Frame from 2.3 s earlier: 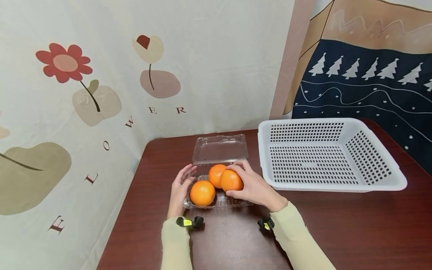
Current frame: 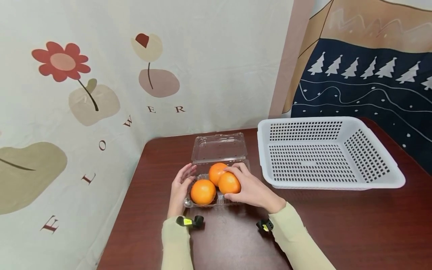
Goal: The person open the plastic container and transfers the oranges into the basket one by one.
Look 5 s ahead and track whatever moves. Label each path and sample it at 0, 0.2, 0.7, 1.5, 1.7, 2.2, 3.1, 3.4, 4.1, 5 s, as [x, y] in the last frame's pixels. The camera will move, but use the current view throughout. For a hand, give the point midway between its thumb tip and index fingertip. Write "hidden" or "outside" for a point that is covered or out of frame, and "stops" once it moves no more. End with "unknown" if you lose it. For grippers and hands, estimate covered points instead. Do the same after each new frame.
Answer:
orange: [229, 184] [229, 184] [229, 183] [229, 178] [232, 178] [234, 176] [243, 169] [244, 167] [251, 157] [261, 153]
right hand: [219, 185] [219, 186] [218, 185] [217, 179] [219, 178] [222, 177] [232, 172] [233, 170] [240, 159] [252, 157]

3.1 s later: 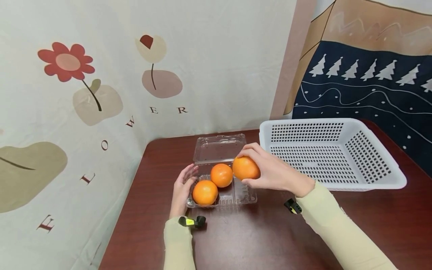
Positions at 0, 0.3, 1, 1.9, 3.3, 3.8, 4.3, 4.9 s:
orange: [246, 169] [247, 167] [253, 157] [263, 154] [278, 139] [287, 135] [291, 133] [301, 131]
right hand: [235, 172] [235, 170] [242, 159] [254, 158] [270, 142] [280, 137] [283, 136] [293, 133]

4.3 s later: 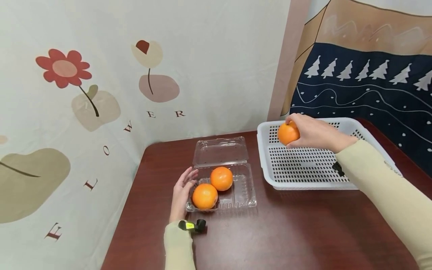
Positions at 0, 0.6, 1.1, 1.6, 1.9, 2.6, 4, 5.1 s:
orange: [289, 133] [299, 132] [305, 129] [315, 125] [317, 127] [312, 132] [314, 143] [318, 144]
right hand: [281, 136] [291, 133] [297, 129] [308, 121] [311, 121] [308, 127] [307, 139] [310, 141]

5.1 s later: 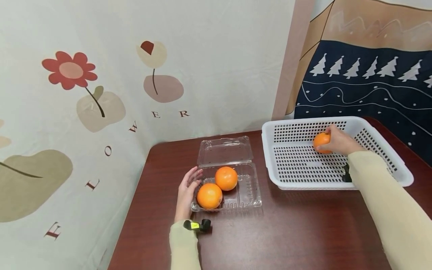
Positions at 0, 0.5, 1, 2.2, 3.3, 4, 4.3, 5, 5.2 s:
orange: [324, 143] [326, 144] [328, 144] [331, 149] stops
right hand: [316, 140] [317, 141] [320, 138] [323, 137] [313, 124] [296, 125] [285, 129] [262, 139] [256, 143]

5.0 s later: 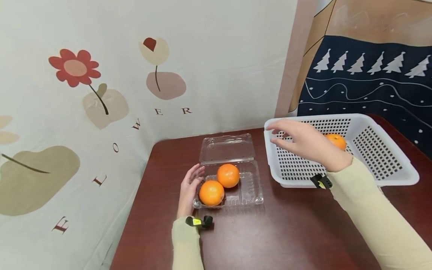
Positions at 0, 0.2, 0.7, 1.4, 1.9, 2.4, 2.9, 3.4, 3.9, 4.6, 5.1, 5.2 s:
right hand: [264, 136] [257, 140] [249, 148] [241, 157] [233, 160] [230, 163] [224, 169] [221, 173] [220, 176] [219, 178] [220, 181] [220, 182]

